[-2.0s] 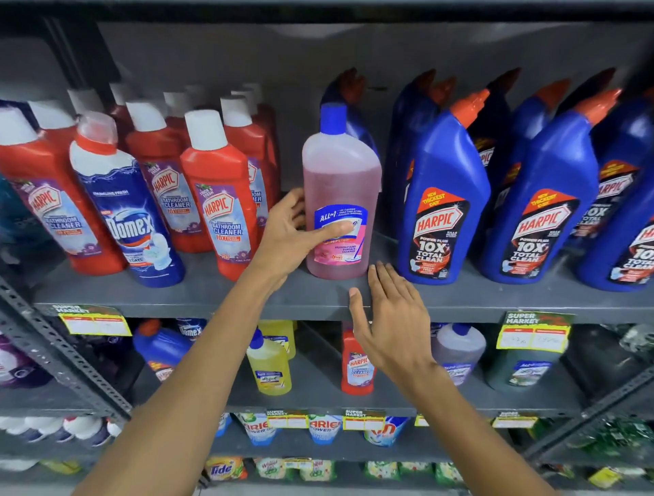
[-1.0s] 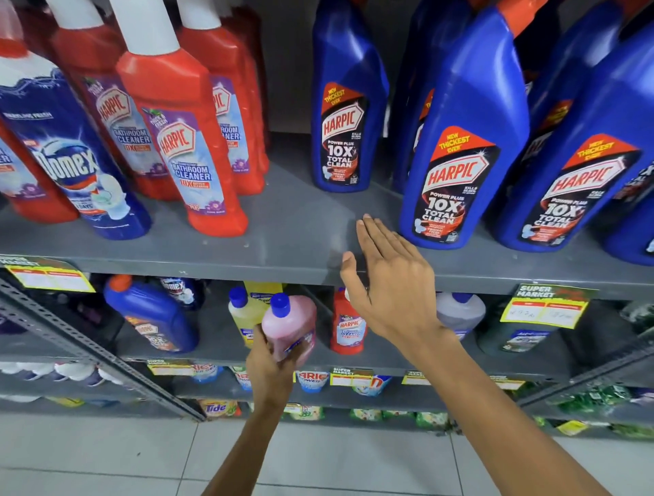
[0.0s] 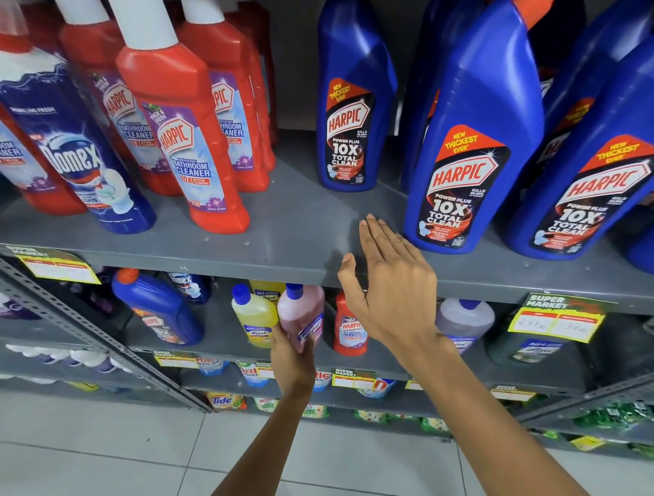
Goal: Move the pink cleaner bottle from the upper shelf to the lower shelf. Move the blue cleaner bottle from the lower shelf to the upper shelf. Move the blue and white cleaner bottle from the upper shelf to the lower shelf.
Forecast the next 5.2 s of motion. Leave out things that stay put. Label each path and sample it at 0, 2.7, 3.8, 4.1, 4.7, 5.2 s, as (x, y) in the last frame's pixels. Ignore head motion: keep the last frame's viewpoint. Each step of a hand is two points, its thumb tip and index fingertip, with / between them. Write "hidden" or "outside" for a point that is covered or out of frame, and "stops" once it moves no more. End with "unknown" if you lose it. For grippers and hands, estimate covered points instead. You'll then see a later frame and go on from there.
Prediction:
blue Harpic bottle with orange cap: (158, 307) (192, 299) (336, 138) (332, 147) stops
left hand: (311, 339)/(288, 326) (217, 371)/(220, 307) (338, 192)/(322, 147) (321, 246)/(286, 195) (352, 356)/(330, 331) (304, 339)/(295, 336)
right hand: (355, 255)/(373, 225) (355, 284)/(364, 245) (372, 265)/(385, 240) (378, 283)/(388, 247) (381, 369)/(390, 337) (365, 344)/(368, 310)

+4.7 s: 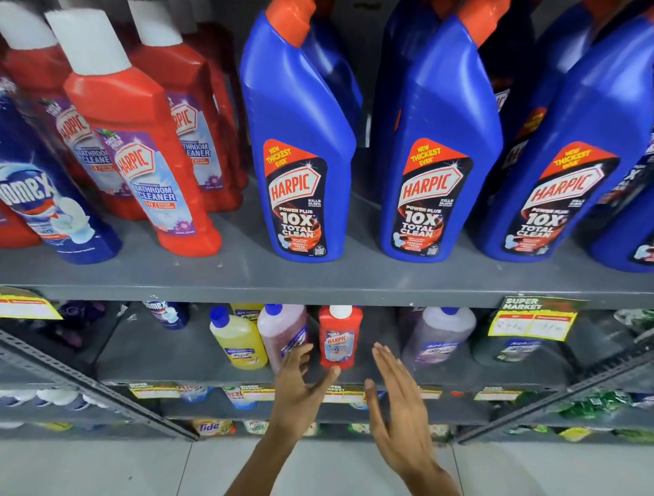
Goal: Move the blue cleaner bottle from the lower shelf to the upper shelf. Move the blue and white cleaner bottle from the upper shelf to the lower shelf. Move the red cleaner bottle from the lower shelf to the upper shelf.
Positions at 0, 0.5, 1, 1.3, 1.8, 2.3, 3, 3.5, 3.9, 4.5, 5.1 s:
blue and white Domex bottle: (36, 189) (36, 189) (36, 189) (28, 157) outside (120, 339) (129, 337) stops
red Harpic bottle with white cap: (339, 336) (339, 336) (339, 336) (339, 336) (339, 336) (339, 336) (339, 336) (339, 336) (339, 336) (337, 344) (5, 269)
left hand: (338, 372)/(314, 347) (287, 359)/(277, 356) (34, 249)/outside (56, 193)/(27, 156) outside (132, 361)/(122, 335) (142, 357)/(133, 331) (183, 436)/(167, 426) (329, 385)/(308, 351) (345, 358)/(325, 339) (21, 306)/(10, 256)
right hand: (368, 383)/(375, 349) (348, 360)/(350, 324) (140, 320)/(147, 269) (112, 283)/(143, 250) (125, 277)/(146, 250) (122, 276)/(145, 249) (124, 280)/(146, 251) (239, 363)/(237, 333) (369, 380)/(381, 353) (362, 374)/(373, 345) (222, 315)/(208, 292)

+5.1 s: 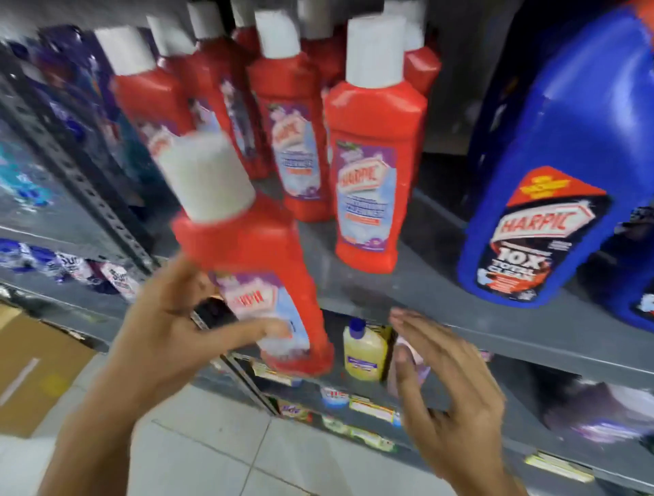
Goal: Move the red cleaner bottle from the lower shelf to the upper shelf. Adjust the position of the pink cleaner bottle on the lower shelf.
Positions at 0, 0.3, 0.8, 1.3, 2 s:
red Harpic bottle with white cap: (257, 276) (240, 168) (256, 164) (265, 163) (234, 187)
left hand: (285, 323)/(270, 267) (245, 221)/(228, 153) (251, 194)/(241, 142) (258, 241)/(245, 177) (432, 383)/(408, 350)
right hand: (409, 349)/(400, 321) (311, 293)/(317, 271) (307, 284)/(321, 261) (306, 287)/(318, 265) (482, 426)/(492, 403)

